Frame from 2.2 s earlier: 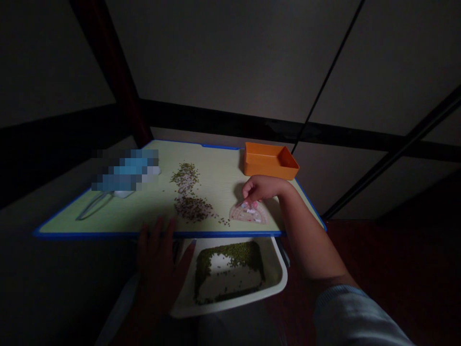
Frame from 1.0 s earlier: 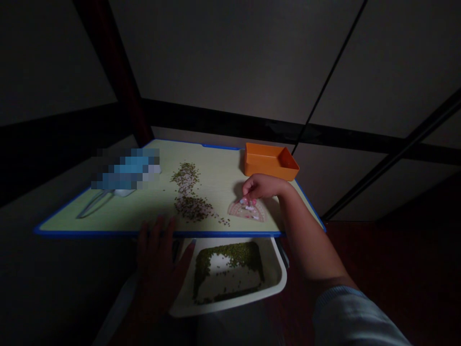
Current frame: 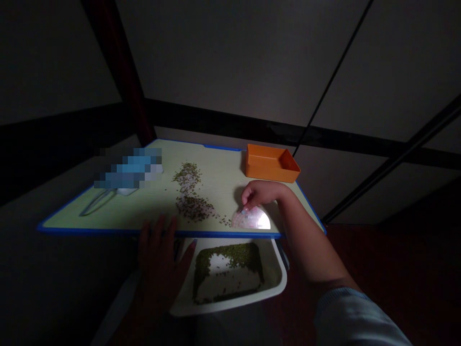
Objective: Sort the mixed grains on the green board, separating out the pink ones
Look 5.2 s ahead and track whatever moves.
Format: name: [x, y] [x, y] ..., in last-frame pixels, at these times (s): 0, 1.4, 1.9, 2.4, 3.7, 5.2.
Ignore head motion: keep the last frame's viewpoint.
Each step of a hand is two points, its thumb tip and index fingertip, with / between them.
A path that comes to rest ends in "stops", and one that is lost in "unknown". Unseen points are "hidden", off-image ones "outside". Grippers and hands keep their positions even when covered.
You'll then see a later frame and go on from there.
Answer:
pink translucent protractor: [251, 218] [252, 193] [241, 206] [241, 208] [249, 216] [251, 219]
right hand: [245, 213]/[248, 212] [253, 183]/[255, 184] [238, 197]/[241, 201] [236, 201]/[237, 204] [241, 210]/[244, 209] [245, 213]/[249, 213]

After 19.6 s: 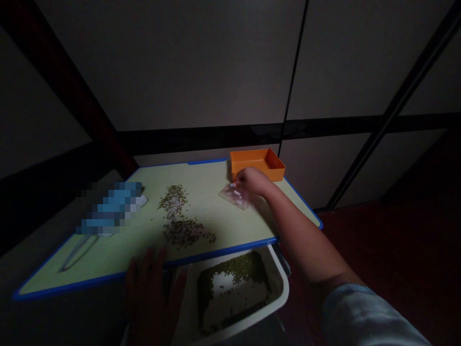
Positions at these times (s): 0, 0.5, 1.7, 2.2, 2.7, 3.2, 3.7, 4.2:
pink translucent protractor: [235, 195] [229, 215] [234, 228] [230, 228] [231, 231] [233, 235] [232, 229] [228, 214]
right hand: [234, 184]/[238, 186] [223, 207]/[230, 210] [224, 223]/[231, 223] [222, 223]/[229, 223] [222, 227]/[229, 226] [222, 232]/[230, 230] [223, 225]/[231, 224] [219, 201]/[229, 204]

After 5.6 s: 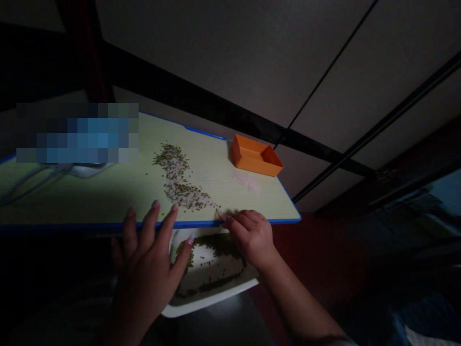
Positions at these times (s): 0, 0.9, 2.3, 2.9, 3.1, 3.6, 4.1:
right hand: [227, 227]/[224, 223] [223, 220]/[225, 219] [229, 222]/[222, 213] [235, 213]/[232, 210] [229, 221]/[224, 216] [227, 215]/[223, 208] [227, 217]/[222, 208]

